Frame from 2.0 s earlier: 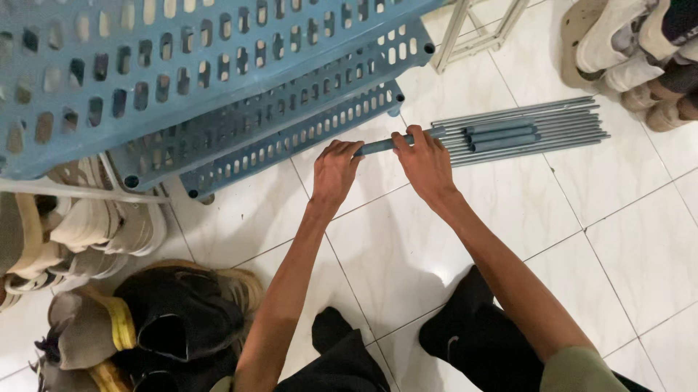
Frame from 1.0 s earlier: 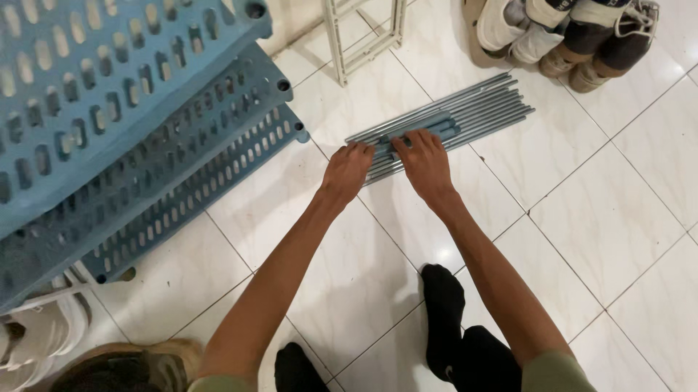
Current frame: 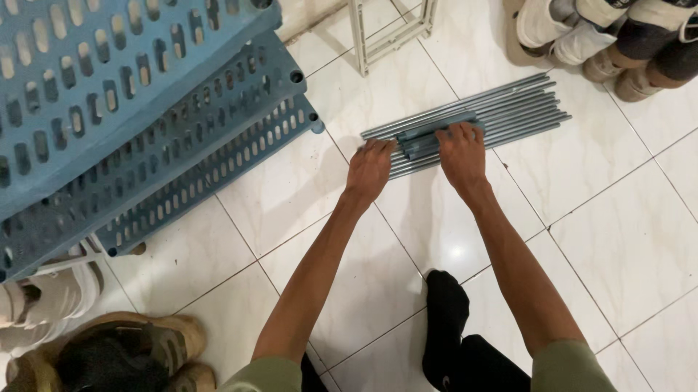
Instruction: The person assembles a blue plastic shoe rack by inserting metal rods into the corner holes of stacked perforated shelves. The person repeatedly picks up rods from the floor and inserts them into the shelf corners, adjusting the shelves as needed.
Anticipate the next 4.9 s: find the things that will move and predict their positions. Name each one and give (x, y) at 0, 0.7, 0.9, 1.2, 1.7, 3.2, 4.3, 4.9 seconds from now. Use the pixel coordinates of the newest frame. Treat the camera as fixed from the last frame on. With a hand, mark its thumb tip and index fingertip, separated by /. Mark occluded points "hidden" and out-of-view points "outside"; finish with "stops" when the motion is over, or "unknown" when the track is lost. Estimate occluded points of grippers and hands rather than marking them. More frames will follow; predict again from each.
blue perforated plastic shelf: (98, 71) (98, 71) (98, 71) (98, 71) (98, 71) (115, 144) (88, 187) (96, 189)
left hand: (383, 157)/(392, 141) (283, 148)/(283, 147) (216, 159)/(210, 143) (188, 164)/(166, 142) (175, 159)/(146, 137) outside outside outside
right hand: (445, 142)/(439, 131) (303, 111)/(309, 110) (275, 99)/(286, 85) (271, 105)/(287, 96) (280, 128)/(297, 123) (285, 52)/(284, 56) outside outside

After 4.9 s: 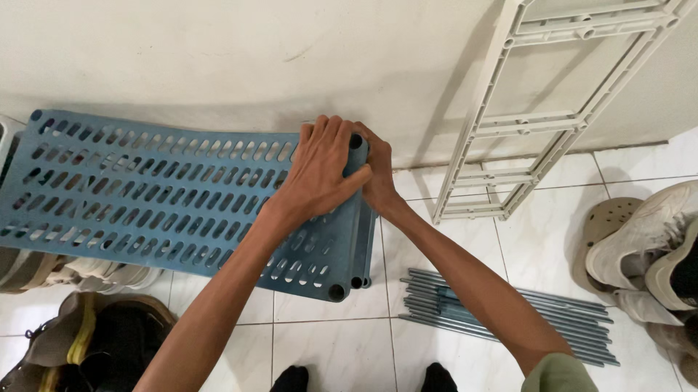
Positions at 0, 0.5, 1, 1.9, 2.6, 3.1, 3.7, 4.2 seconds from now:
blue perforated plastic shelf: (191, 199) (191, 201) (185, 200) (183, 205) (180, 201) (168, 203) (182, 210) (211, 214)
left hand: (364, 172)/(352, 137) (365, 171)/(354, 138) (363, 174)/(352, 140) (359, 169)/(348, 136) (358, 191)/(342, 141) (335, 186)/(317, 147) (66, 178)/(31, 161) (19, 209)/outside
right hand: (341, 150)/(337, 135) (344, 163)/(337, 143) (347, 154)/(342, 139) (344, 149)/(341, 128) (373, 161)/(348, 131) (326, 169)/(315, 147) (170, 184)/(165, 164) (122, 180)/(128, 160)

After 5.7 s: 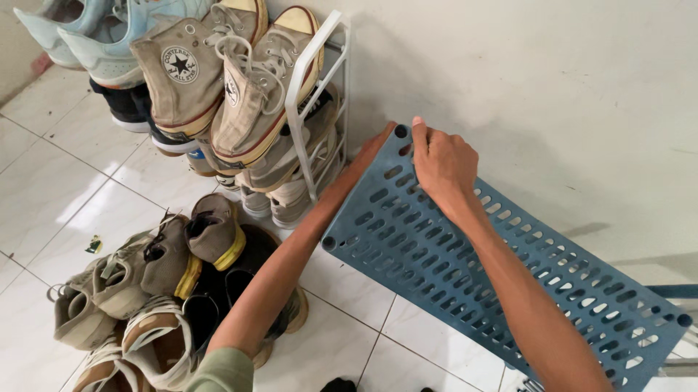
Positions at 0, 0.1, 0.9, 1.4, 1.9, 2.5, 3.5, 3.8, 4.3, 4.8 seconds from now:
blue perforated plastic shelf: (496, 261) (494, 260) (492, 256) (492, 255) (488, 258) (487, 262) (492, 260) (506, 264) (516, 273) (487, 269)
left hand: (405, 150)/(405, 143) (407, 150)/(408, 143) (401, 148)/(400, 147) (394, 146)/(400, 132) (392, 147)/(382, 141) (385, 148)/(383, 139) (385, 145)/(378, 148) (390, 143)/(381, 147) (387, 154)/(397, 130) (396, 156)/(407, 141)
right hand: (417, 120)/(421, 161) (417, 121)/(421, 163) (414, 122)/(418, 162) (412, 119)/(423, 164) (414, 124)/(403, 134) (399, 154)/(378, 140) (404, 143)/(395, 131) (428, 127)/(423, 133) (414, 130)/(415, 153) (402, 123)/(405, 165)

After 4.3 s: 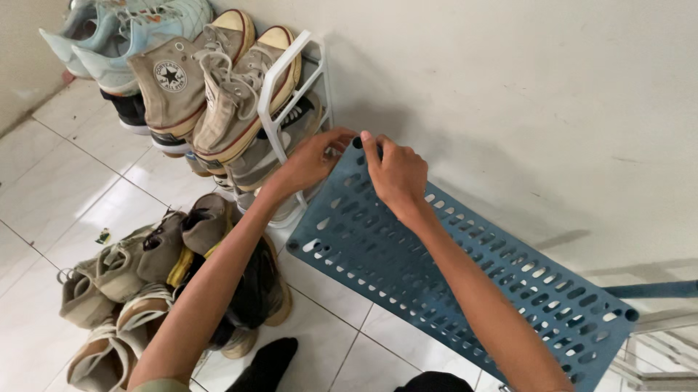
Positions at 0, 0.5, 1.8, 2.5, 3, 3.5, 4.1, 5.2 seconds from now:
blue perforated plastic shelf: (456, 267) (426, 261) (395, 246) (394, 242) (394, 244) (392, 241) (393, 243) (402, 237)
left hand: (346, 158)/(356, 137) (357, 161)/(368, 148) (355, 167)/(353, 167) (359, 166)/(357, 167) (353, 165)/(347, 165) (362, 172)/(350, 171) (352, 165)/(348, 165) (359, 158)/(347, 165)
right hand: (363, 136)/(372, 158) (358, 131)/(365, 169) (352, 141)/(361, 179) (350, 138)/(359, 178) (348, 138)/(360, 179) (351, 137)/(363, 178) (353, 138)/(364, 179) (374, 127)/(381, 173)

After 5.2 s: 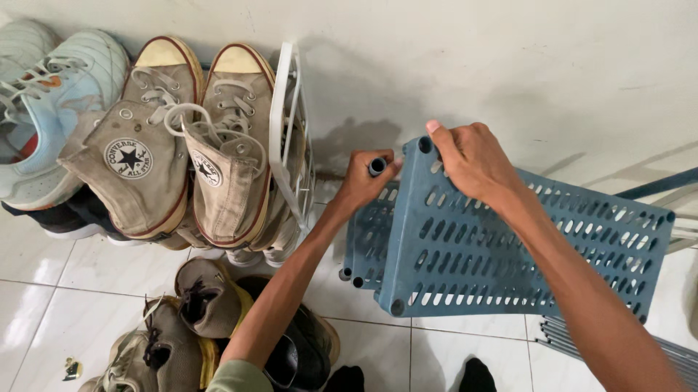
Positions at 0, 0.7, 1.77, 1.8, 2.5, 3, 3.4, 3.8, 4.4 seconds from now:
blue perforated plastic shelf: (529, 242) (568, 266) (612, 277) (614, 278) (683, 319) outside outside outside outside
left hand: (399, 162)/(385, 173) (442, 171)/(430, 148) (484, 172)/(483, 154) (488, 171)/(488, 154) (606, 200)/(605, 174) outside/(696, 193) outside outside outside
right hand: (432, 125)/(454, 174) (450, 149)/(467, 189) (612, 221)/(616, 210) (615, 224)/(618, 213) (695, 255)/(675, 256) outside outside outside outside

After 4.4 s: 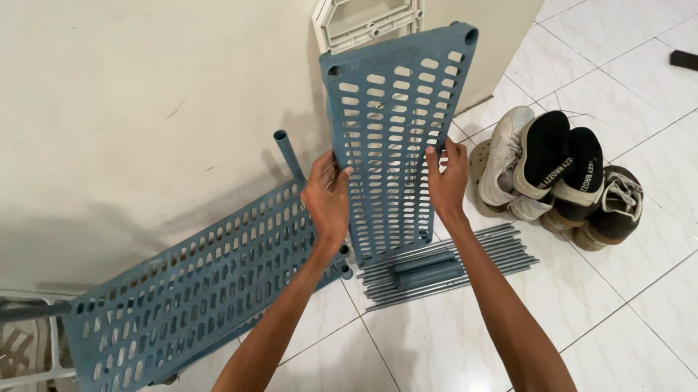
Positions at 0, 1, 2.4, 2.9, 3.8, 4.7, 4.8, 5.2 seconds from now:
blue perforated plastic shelf: (393, 150) (384, 132) (317, 210) stops
blue plastic post tube: (33, 311) (33, 311) (33, 311) (33, 311) (37, 315) (49, 311) (42, 317) (45, 319)
left hand: (347, 170)/(334, 150) (353, 162)/(325, 140) (159, 295)/(140, 280) (54, 352)/(22, 350) (69, 348)/(37, 337) (68, 349)/(50, 335) (66, 350)/(48, 335) (60, 348)/(37, 336)
right hand: (429, 149)/(438, 135) (413, 143)/(433, 119) (199, 276)/(200, 266) (64, 341)/(67, 324) outside outside outside outside

